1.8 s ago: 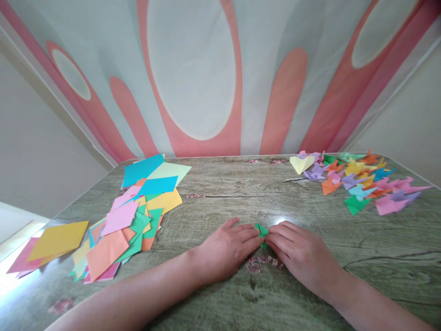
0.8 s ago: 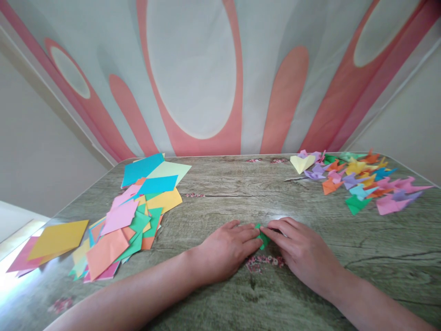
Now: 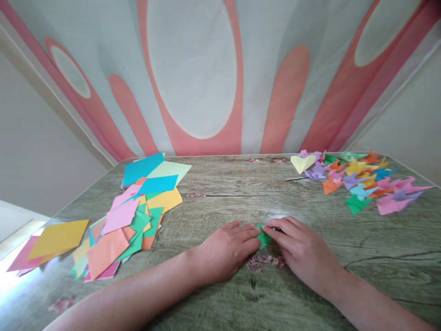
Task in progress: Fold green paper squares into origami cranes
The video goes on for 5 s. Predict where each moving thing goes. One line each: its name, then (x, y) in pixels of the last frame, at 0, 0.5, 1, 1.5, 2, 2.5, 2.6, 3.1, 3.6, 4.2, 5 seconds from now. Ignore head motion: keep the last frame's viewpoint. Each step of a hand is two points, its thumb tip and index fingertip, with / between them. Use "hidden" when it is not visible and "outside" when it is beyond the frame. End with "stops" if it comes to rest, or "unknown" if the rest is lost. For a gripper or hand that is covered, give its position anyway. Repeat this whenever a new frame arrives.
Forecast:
left hand: (249, 256)/(262, 248) (248, 246)/(256, 250) (257, 248)/(254, 246) (255, 245)/(252, 246) (254, 241)/(249, 243) (254, 240)/(248, 243) (254, 241)/(247, 243) (250, 241)/(246, 240) (252, 247)/(253, 250) (248, 257)/(257, 249) (243, 258)/(253, 248)
right hand: (279, 239)/(262, 230) (271, 238)/(263, 238) (264, 245)/(265, 251) (265, 241)/(267, 248) (263, 240)/(268, 248) (264, 239)/(268, 246) (264, 239)/(269, 246) (266, 240)/(270, 245) (271, 242)/(259, 243) (279, 257)/(262, 247) (281, 255)/(268, 246)

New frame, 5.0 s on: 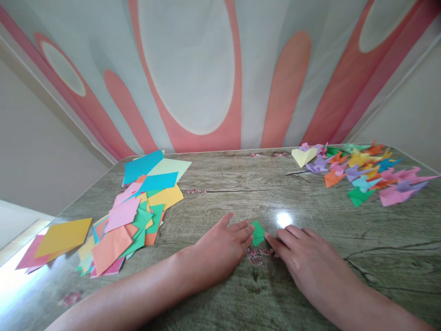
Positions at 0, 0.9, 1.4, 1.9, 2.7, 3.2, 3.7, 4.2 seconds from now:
green folded origami paper: (258, 234) (258, 234) (258, 234) (253, 231) (250, 233) (258, 223) (263, 234) (264, 233)
left hand: (244, 252)/(254, 242) (241, 251)/(255, 243) (242, 252)/(254, 244) (256, 240)/(257, 218) (253, 244)/(253, 228) (253, 223)/(251, 219) (264, 238)/(261, 237) (255, 238)/(257, 243)
right hand: (282, 248)/(269, 239) (285, 252)/(270, 239) (287, 238)/(269, 235) (286, 226)/(271, 227) (287, 227)/(272, 226) (266, 242)/(265, 230) (268, 238)/(268, 241) (275, 236)/(268, 243)

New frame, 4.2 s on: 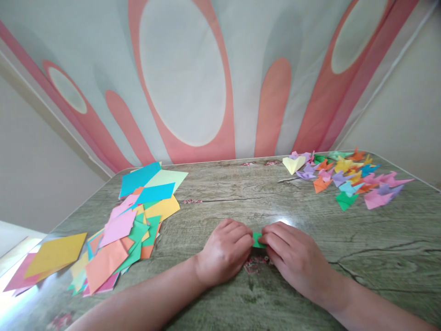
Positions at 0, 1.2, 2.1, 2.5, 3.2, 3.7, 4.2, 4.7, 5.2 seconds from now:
green folded origami paper: (258, 240) (257, 242) (261, 248) (262, 248) (257, 244) stops
left hand: (250, 245)/(252, 250) (250, 256)/(255, 256) unknown
right hand: (269, 242)/(263, 250) (270, 247)/(267, 253) (269, 248)/(272, 254) (271, 253)/(274, 254) (269, 250)/(264, 249) (266, 245)/(265, 249) (264, 242)/(266, 246) stops

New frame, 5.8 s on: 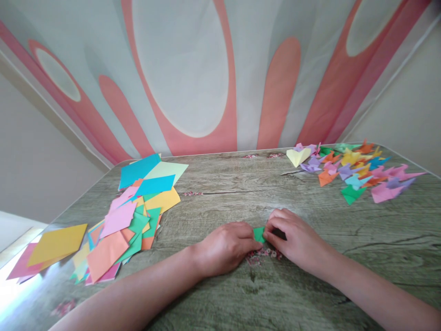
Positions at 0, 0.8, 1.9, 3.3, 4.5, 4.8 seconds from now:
left hand: (253, 250)/(263, 252) (261, 247)/(260, 246) (256, 256)/(270, 248) (252, 253)/(268, 245) (248, 259)/(264, 249) (250, 258)/(266, 249)
right hand: (265, 232)/(270, 239) (267, 231)/(270, 239) (280, 233)/(270, 238) (284, 235)/(265, 233) (283, 259)/(265, 245) (287, 265)/(264, 245)

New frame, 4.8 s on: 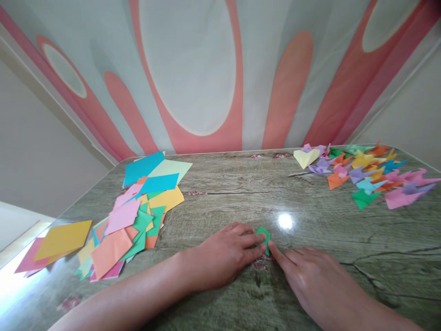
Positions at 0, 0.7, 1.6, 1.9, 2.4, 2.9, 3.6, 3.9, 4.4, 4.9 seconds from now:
left hand: (256, 262)/(272, 253) (259, 242)/(266, 238) (255, 234)/(257, 239) (254, 236)/(251, 241) (256, 238)/(252, 241) (253, 236)/(250, 241) (249, 249)/(252, 245) (245, 252)/(253, 241) (242, 253)/(251, 245) (253, 250)/(253, 243)
right hand: (294, 270)/(270, 249) (278, 242)/(272, 243) (272, 236)/(268, 241) (272, 243)/(267, 245) (270, 238)/(269, 241) (271, 239)/(268, 243) (276, 246)/(269, 247) (272, 244)/(261, 235) (279, 249)/(270, 242) (282, 247)/(271, 242)

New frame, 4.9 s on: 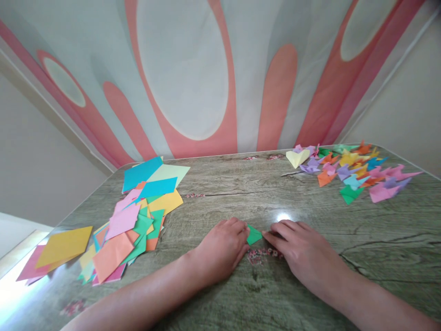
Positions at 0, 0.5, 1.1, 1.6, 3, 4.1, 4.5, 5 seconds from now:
left hand: (249, 246)/(250, 240) (254, 244)/(251, 239) (250, 246)/(251, 248) (258, 246)/(256, 248) (255, 235)/(251, 240) (257, 242)/(262, 239) stops
right hand: (277, 243)/(267, 238) (269, 250)/(258, 244) (274, 247)/(265, 252) (269, 245)/(264, 249) (270, 237)/(272, 244) (280, 246)/(270, 247) (290, 263)/(264, 246) (274, 238)/(274, 245)

